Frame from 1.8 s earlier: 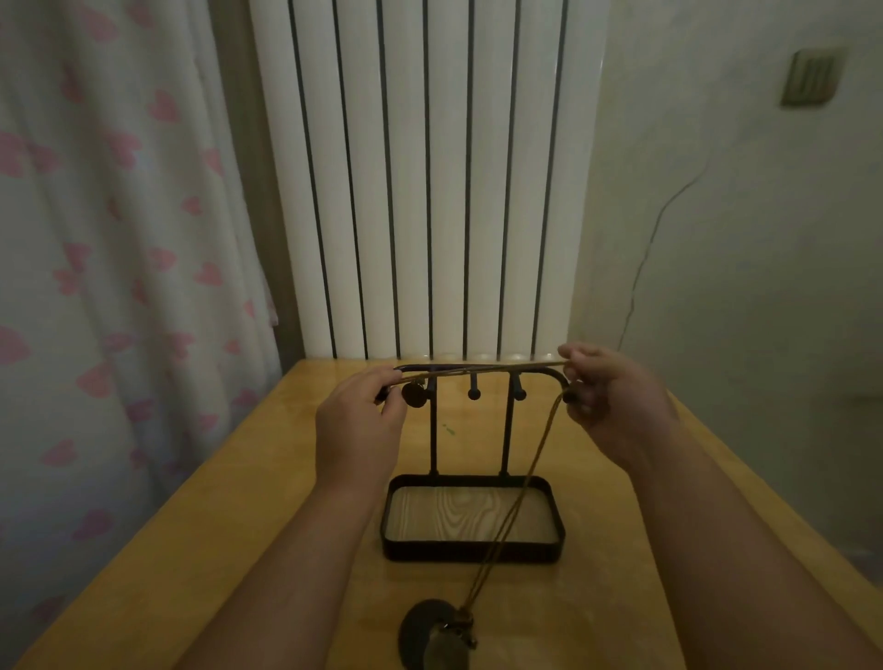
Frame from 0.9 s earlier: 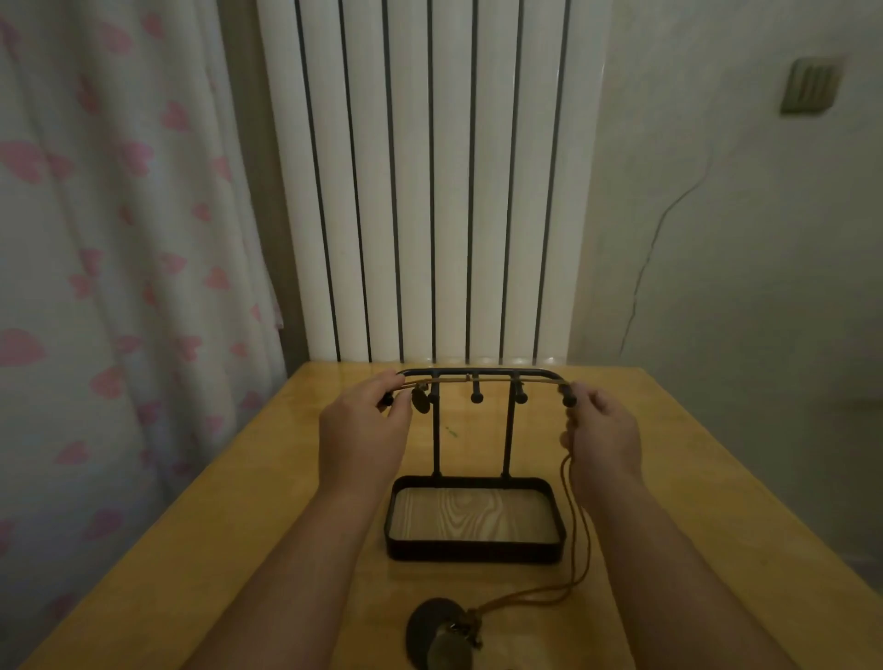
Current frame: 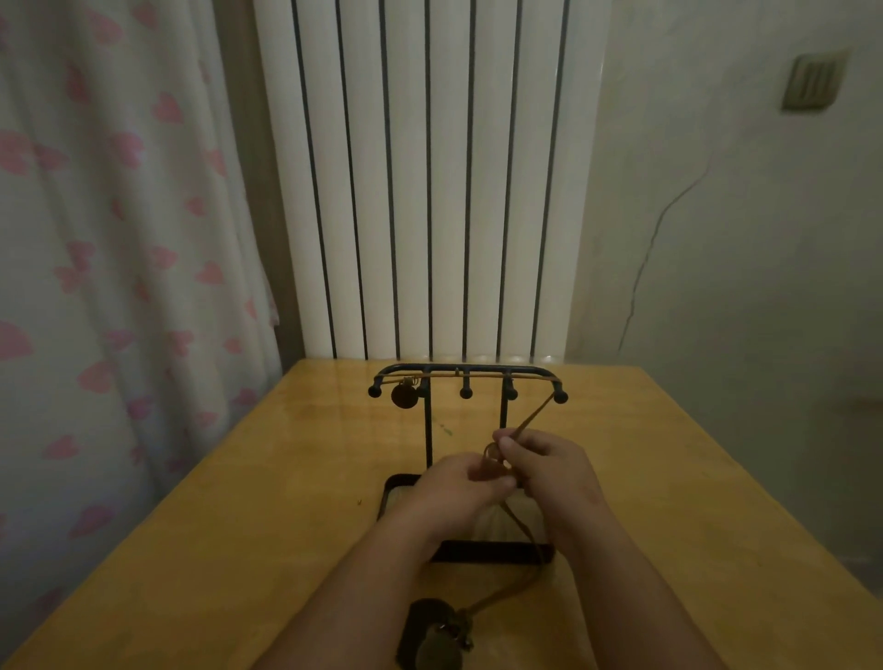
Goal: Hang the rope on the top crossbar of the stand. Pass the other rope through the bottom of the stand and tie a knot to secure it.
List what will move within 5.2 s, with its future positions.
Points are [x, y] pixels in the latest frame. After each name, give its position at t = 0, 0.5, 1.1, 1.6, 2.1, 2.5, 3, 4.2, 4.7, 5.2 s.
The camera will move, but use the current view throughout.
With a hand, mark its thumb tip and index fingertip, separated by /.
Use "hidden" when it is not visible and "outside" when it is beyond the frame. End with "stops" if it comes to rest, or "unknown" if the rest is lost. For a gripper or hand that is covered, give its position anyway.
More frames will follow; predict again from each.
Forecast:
tan cord necklace with ring pendant: [519, 430] [455, 419] [367, 390] [378, 384] [411, 396] [428, 395] [472, 384] [480, 394] [477, 399] [475, 408]
left hand: [509, 471]/[513, 463] [434, 431]/[445, 443] [355, 378]/[360, 398] [365, 350]/[380, 352] [405, 354]/[418, 353] [416, 353]/[428, 351] [404, 363]/[411, 369] [420, 383]/[421, 356] [408, 419]/[424, 355] [394, 443]/[394, 401]
right hand: [505, 437]/[490, 441] [541, 393]/[585, 362] [552, 390]/[552, 361] [549, 391]/[545, 370] [529, 400]/[532, 401] [378, 468]/[401, 403] [472, 400]/[478, 388] [487, 431]/[489, 419] [468, 443]/[471, 434] [484, 498]/[488, 487]

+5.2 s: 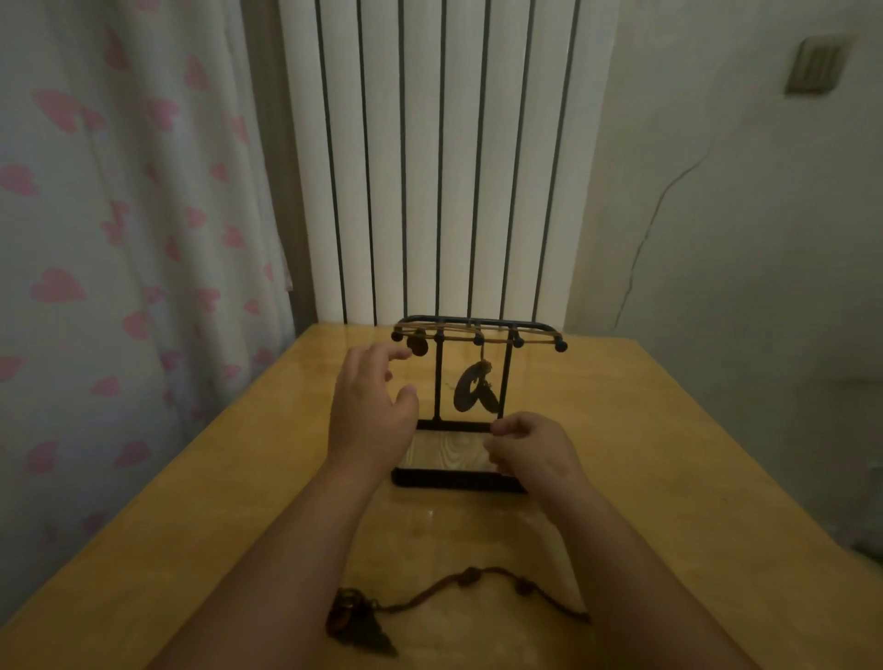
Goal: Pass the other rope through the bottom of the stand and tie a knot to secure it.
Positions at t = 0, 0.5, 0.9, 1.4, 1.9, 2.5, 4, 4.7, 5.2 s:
brown cord necklace with leaf pendant: [469, 576] [469, 576] [464, 551] [403, 488] [455, 512] [431, 530] [441, 521] stops
left hand: [409, 381]/[410, 345] [469, 509]/[470, 513] [470, 557]/[476, 546] [382, 475]/[393, 479] [447, 515]/[449, 478] [456, 487]/[461, 486] [454, 476]/[461, 472] [455, 470]/[458, 473] [454, 467]/[461, 472]
right hand: [485, 434]/[489, 426] [488, 524]/[481, 528] [489, 496]/[479, 514] [475, 532]/[469, 531] [482, 508]/[471, 497] [491, 476]/[496, 463] [462, 466]/[453, 488] [459, 473]/[457, 484] [459, 475]/[460, 482]

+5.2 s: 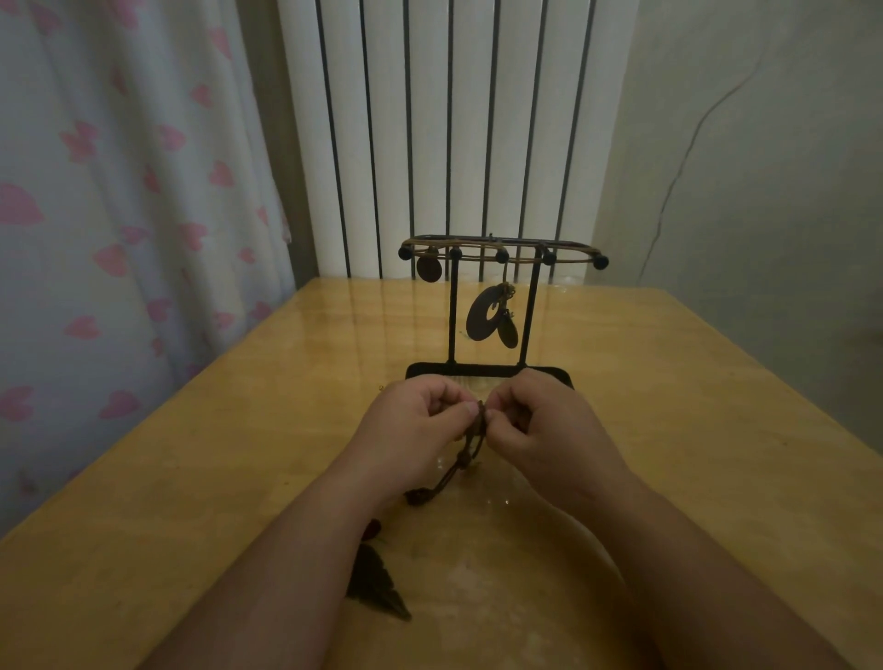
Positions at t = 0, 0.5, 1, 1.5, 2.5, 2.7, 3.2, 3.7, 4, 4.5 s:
left hand: [476, 400]/[484, 406] [476, 416]/[480, 420] [476, 412]/[481, 420] [479, 412]/[484, 418] [473, 403]/[476, 418] [472, 404]/[474, 420] [481, 396]/[495, 415] [471, 398]/[475, 408] [473, 403]/[477, 411] [480, 382]/[490, 396]
right hand: [482, 410]/[483, 417] [475, 416]/[478, 415] [478, 414]/[482, 417] [473, 419]/[482, 420] [472, 409]/[481, 408] [470, 410]/[479, 411] [473, 402]/[480, 402] [477, 407]/[481, 406] [477, 409]/[479, 409] [490, 395]/[494, 400]

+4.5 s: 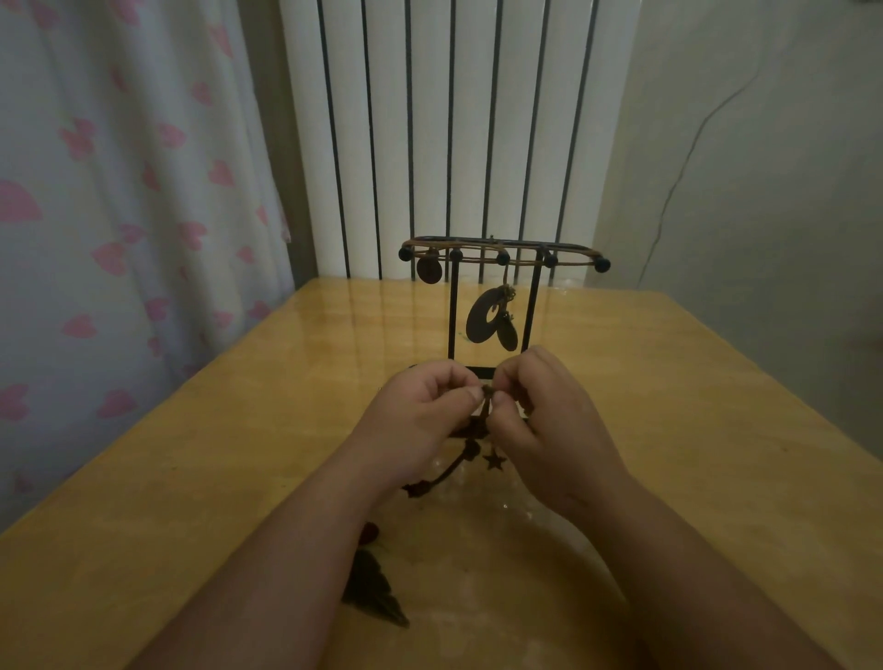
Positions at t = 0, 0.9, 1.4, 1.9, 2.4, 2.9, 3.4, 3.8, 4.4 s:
left hand: [480, 385]/[491, 399] [474, 402]/[480, 419] [472, 394]/[482, 414] [474, 388]/[485, 396] [462, 385]/[480, 398] [469, 385]/[483, 400] [463, 387]/[476, 397] [454, 380]/[468, 391] [462, 385]/[465, 384]
right hand: [490, 398]/[494, 404] [477, 413]/[477, 411] [487, 396]/[490, 405] [481, 399]/[477, 400] [488, 386]/[481, 396] [487, 383]/[480, 392] [499, 383]/[473, 397] [494, 382]/[485, 400] [461, 411]/[477, 392]

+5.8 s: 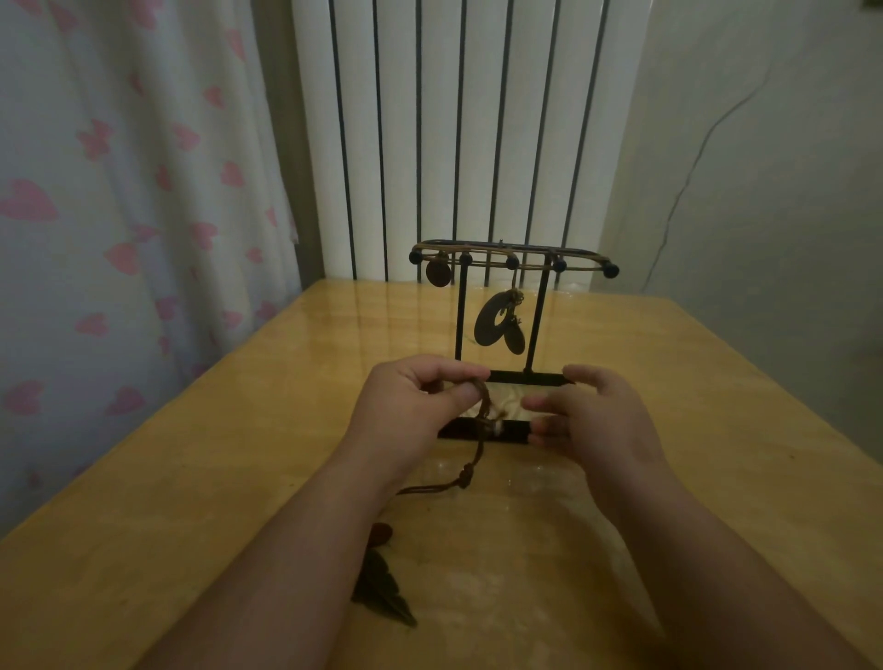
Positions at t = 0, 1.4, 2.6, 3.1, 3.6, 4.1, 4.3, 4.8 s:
brown cord necklace with leaf pendant: [476, 459] [547, 469] [538, 463] [498, 454] [502, 453] [502, 451] [508, 451] [504, 460]
left hand: [477, 384]/[494, 369] [455, 390]/[466, 386] [483, 396]/[488, 408] [470, 385]/[481, 405] [471, 390]/[479, 409] [472, 394]/[477, 417] [471, 397]/[476, 422] [478, 400]/[481, 429]
right hand: [538, 394]/[553, 372] [511, 414]/[486, 412] [497, 409]/[495, 392] [515, 402]/[504, 397] [524, 380]/[511, 385] [523, 392]/[511, 384] [537, 393]/[527, 373] [535, 372]/[522, 387]

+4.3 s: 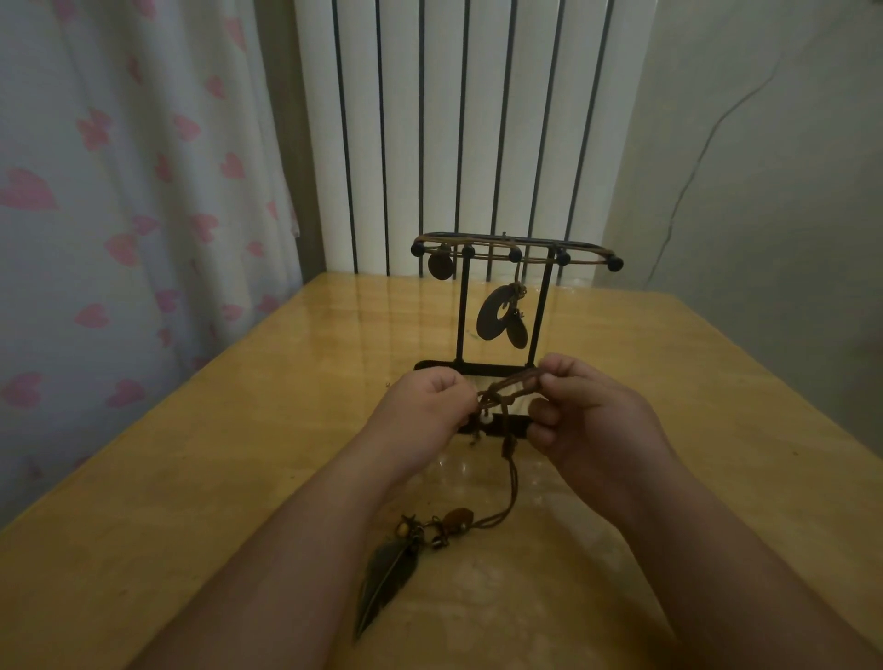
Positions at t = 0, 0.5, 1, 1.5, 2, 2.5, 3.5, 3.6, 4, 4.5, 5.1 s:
brown cord necklace with leaf pendant: [509, 445] [505, 455] [511, 435] [522, 465] [514, 446] [516, 435] [553, 442] [564, 465] [524, 471] [508, 475] [515, 472]
left hand: [473, 390]/[478, 416] [480, 394]/[482, 423] [460, 390]/[472, 406] [472, 419]/[499, 383] [494, 418]/[506, 402] [491, 393]/[507, 379] [457, 378]/[481, 369] [453, 374]/[475, 361] [472, 380]/[482, 371] [465, 373]/[476, 362] [498, 397]/[503, 398]
right hand: [539, 387]/[529, 367] [537, 366]/[524, 381] [530, 376]/[517, 403] [536, 359]/[513, 393] [597, 335]/[589, 345] [569, 349]/[538, 359] [571, 405]/[567, 409] [557, 426]/[554, 428] [519, 429]/[517, 436] [487, 410]/[476, 417] [502, 404]/[495, 414]

